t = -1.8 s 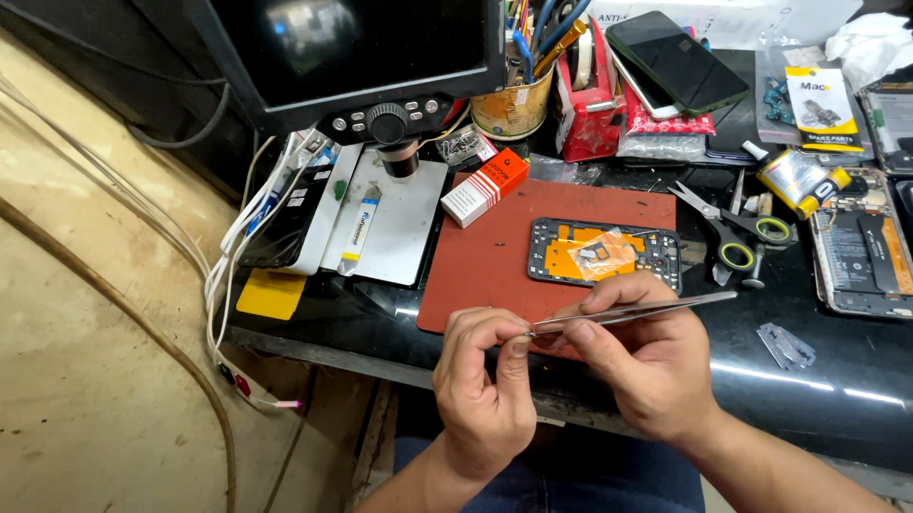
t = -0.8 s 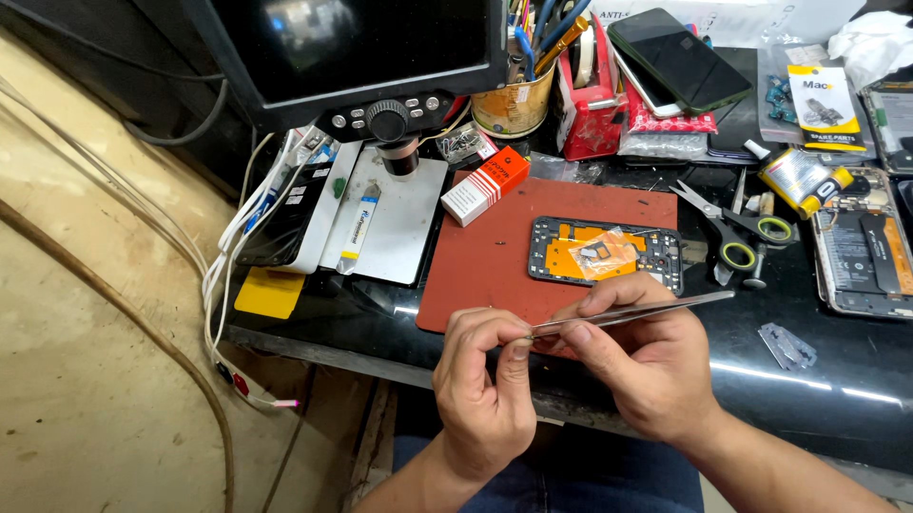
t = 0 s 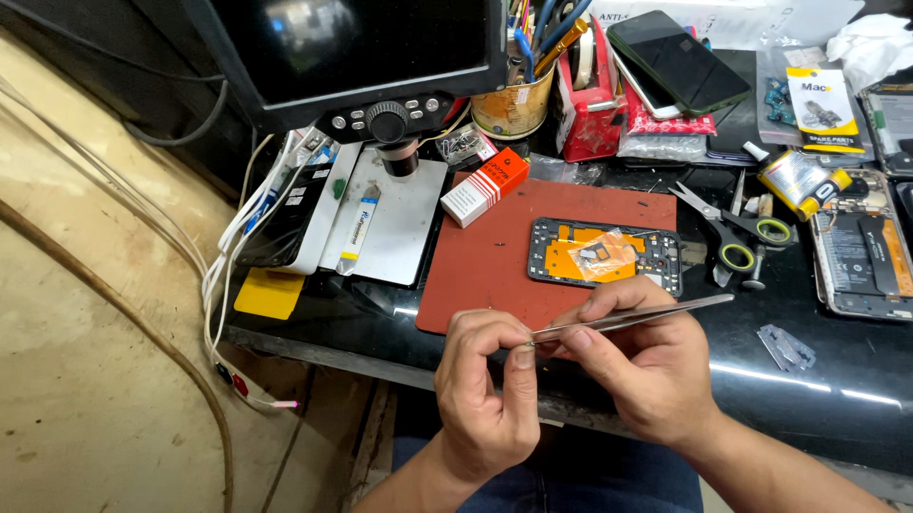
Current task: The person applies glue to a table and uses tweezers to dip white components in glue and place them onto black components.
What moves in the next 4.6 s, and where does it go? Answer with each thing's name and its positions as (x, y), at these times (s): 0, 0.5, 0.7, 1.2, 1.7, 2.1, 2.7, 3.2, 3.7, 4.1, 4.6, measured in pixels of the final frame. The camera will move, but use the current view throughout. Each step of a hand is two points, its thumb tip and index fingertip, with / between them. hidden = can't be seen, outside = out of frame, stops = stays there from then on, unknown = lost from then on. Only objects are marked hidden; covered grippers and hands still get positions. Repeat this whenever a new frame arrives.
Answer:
metal tweezers: (633, 316) (634, 318) (633, 318) (634, 321) (637, 321) (652, 316) (613, 397) (629, 414) (698, 262) (690, 289) (686, 335)
tiny dark phone component: (529, 343) (528, 344) (529, 343) (531, 349) (531, 348) (513, 344) (471, 325) (480, 312) (532, 271) (551, 302) (550, 318)
left hand: (521, 350)/(522, 342) (521, 351)/(522, 343) (521, 350)/(522, 342) (523, 354)/(522, 349) (521, 355)/(521, 347) (502, 350)/(507, 345) (463, 331)/(469, 327) (471, 318)/(475, 315) (520, 276)/(527, 267) (543, 306)/(545, 298) (539, 325)/(540, 317)
right hand: (570, 337)/(589, 321) (570, 340)/(590, 324) (570, 340)/(590, 324) (570, 345)/(590, 327) (577, 340)/(596, 325) (593, 323)/(595, 307) (564, 382)/(555, 360) (607, 392)/(570, 361) (640, 276)/(635, 258) (629, 302)/(656, 277) (605, 339)/(647, 324)

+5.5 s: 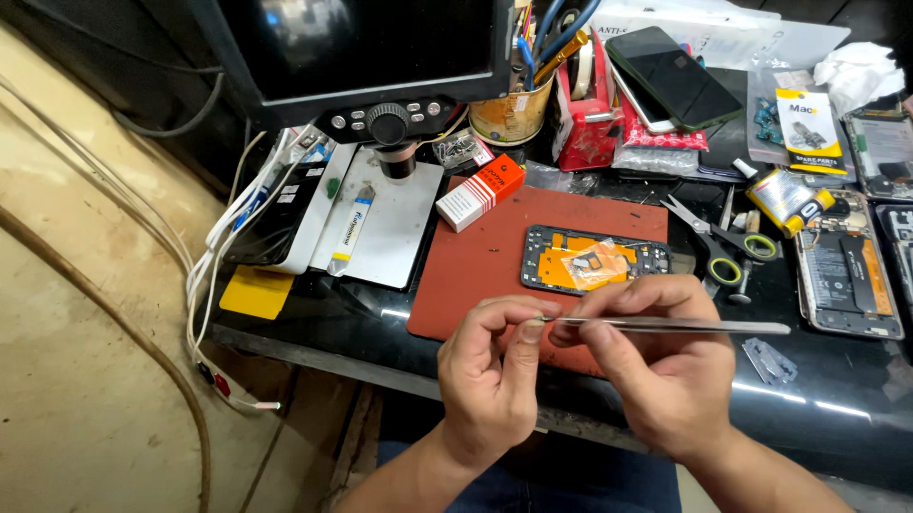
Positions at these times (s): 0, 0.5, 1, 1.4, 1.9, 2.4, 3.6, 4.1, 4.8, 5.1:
metal tweezers: (668, 325) (672, 330) (665, 335) (660, 345) (659, 343) (655, 344) (651, 320) (634, 283) (626, 230) (632, 239)
tiny dark phone component: (541, 319) (542, 323) (539, 327) (538, 328) (538, 327) (537, 327) (538, 318) (527, 286) (518, 226) (522, 234)
left hand: (533, 323)/(538, 316) (534, 329)/(535, 320) (527, 331)/(532, 330) (528, 332)/(532, 326) (530, 333)/(533, 327) (529, 334)/(530, 326) (526, 320)/(533, 315) (519, 291)/(523, 280) (505, 231)/(513, 221) (511, 227)/(520, 228)
right hand: (594, 331)/(629, 311) (603, 333)/(642, 315) (588, 342)/(637, 327) (582, 349)/(630, 334) (581, 346)/(627, 333) (579, 349)/(624, 332) (579, 327)/(620, 311) (572, 288)/(606, 273) (559, 230)/(600, 221) (559, 240)/(597, 223)

